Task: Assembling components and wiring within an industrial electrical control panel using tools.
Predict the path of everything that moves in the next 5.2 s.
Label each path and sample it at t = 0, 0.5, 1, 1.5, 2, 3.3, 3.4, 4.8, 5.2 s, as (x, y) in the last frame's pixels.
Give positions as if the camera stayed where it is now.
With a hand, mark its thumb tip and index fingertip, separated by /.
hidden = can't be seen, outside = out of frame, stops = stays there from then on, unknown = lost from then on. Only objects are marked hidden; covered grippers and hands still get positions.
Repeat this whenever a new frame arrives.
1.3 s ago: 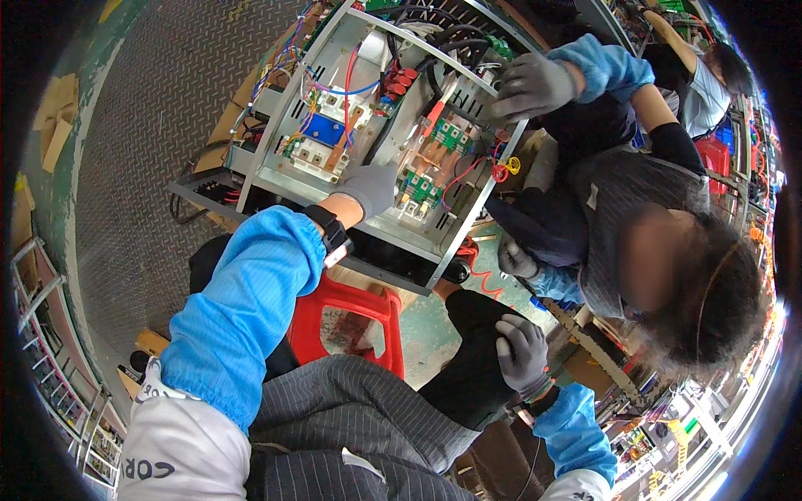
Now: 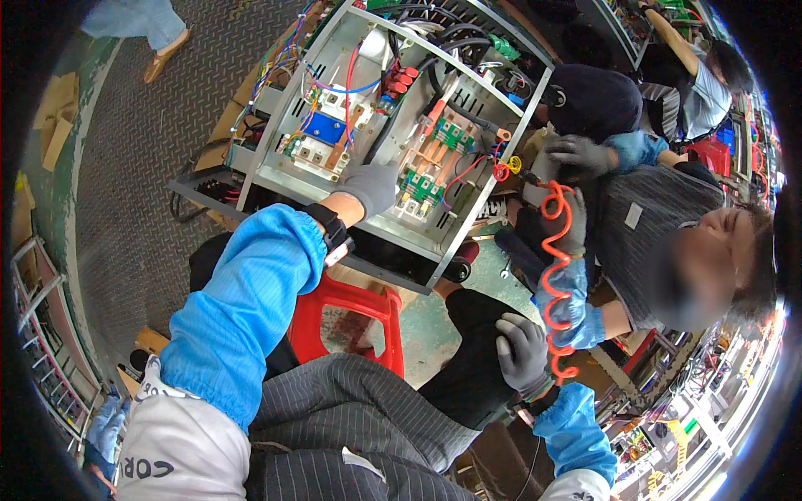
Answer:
orange coiled air hose: (551, 282) (551, 282) (652, 319) (650, 314) (644, 313) (645, 245) (638, 235) (555, 214) (543, 214)
right hand: (503, 339)/(503, 324) (504, 339)/(505, 323) (607, 386)/(649, 382) (625, 421)/(647, 416) (628, 413)/(645, 412) (560, 361)/(563, 353) (526, 358)/(530, 350) (496, 352)/(504, 343) (498, 352)/(503, 344)

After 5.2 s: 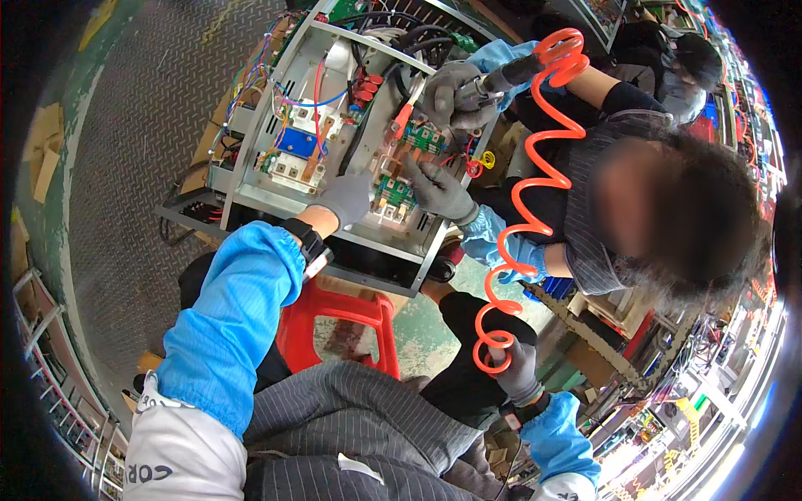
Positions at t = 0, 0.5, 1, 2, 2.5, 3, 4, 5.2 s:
orange coiled air hose: (521, 207) (522, 217) (517, 222) (516, 223) (521, 225) (535, 193) (526, 186) (513, 177)

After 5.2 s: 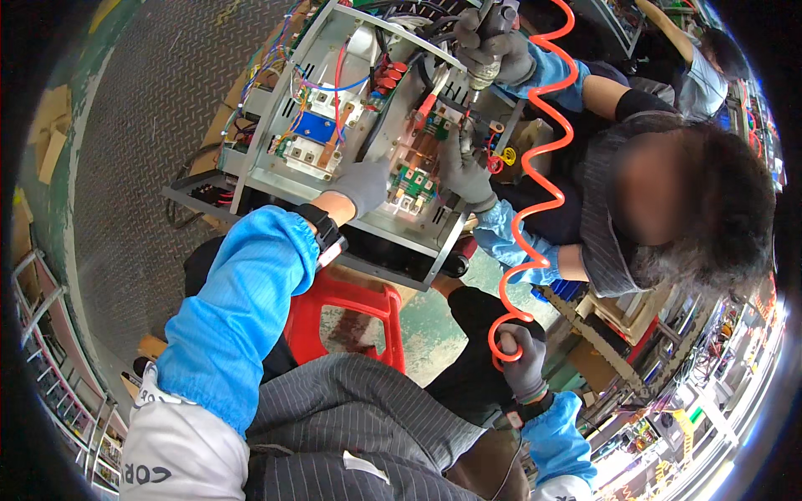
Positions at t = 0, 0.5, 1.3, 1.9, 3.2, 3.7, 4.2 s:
orange coiled air hose: (533, 175) (544, 194) (549, 217) (550, 224) (521, 181) (547, 175) (559, 181)

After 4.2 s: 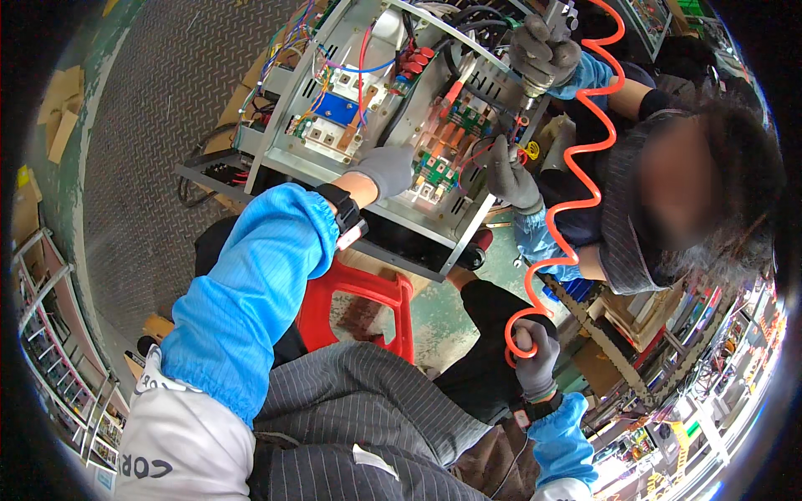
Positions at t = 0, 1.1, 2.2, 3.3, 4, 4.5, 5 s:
orange coiled air hose: (583, 179) (576, 210) (569, 242) (519, 201) (514, 211) stops
left hand: (403, 170)/(403, 160) (405, 171)/(402, 161) (403, 171)/(402, 160) (410, 162)/(405, 148) (406, 167)/(423, 144) stops

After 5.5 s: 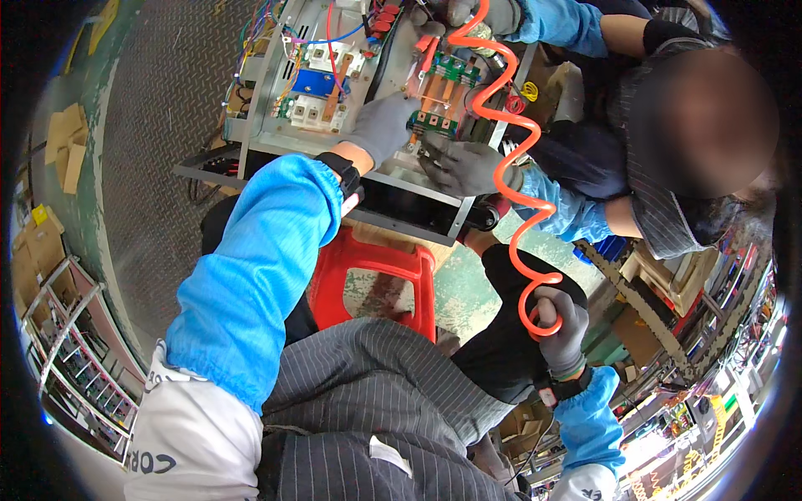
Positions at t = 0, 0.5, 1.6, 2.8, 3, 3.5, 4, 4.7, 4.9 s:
orange coiled air hose: (509, 160) (509, 155) (503, 162) (525, 125) (527, 126) (520, 128) (513, 134) (545, 138) (546, 133)
left hand: (407, 129)/(415, 107) (408, 129)/(415, 108) (407, 129)/(416, 107) (371, 137)/(373, 134) (371, 136)/(371, 136) (359, 131)/(364, 126) (350, 156)/(351, 141) (389, 322)/(398, 292) (402, 342)/(407, 319)
right hand: (541, 300)/(543, 293) (539, 298)/(542, 290) (540, 295)/(541, 290) (543, 289)/(542, 285) (543, 289)/(542, 285) (544, 289)/(544, 286) (546, 288)/(547, 284) (543, 275)/(544, 266) (541, 268)/(546, 255)

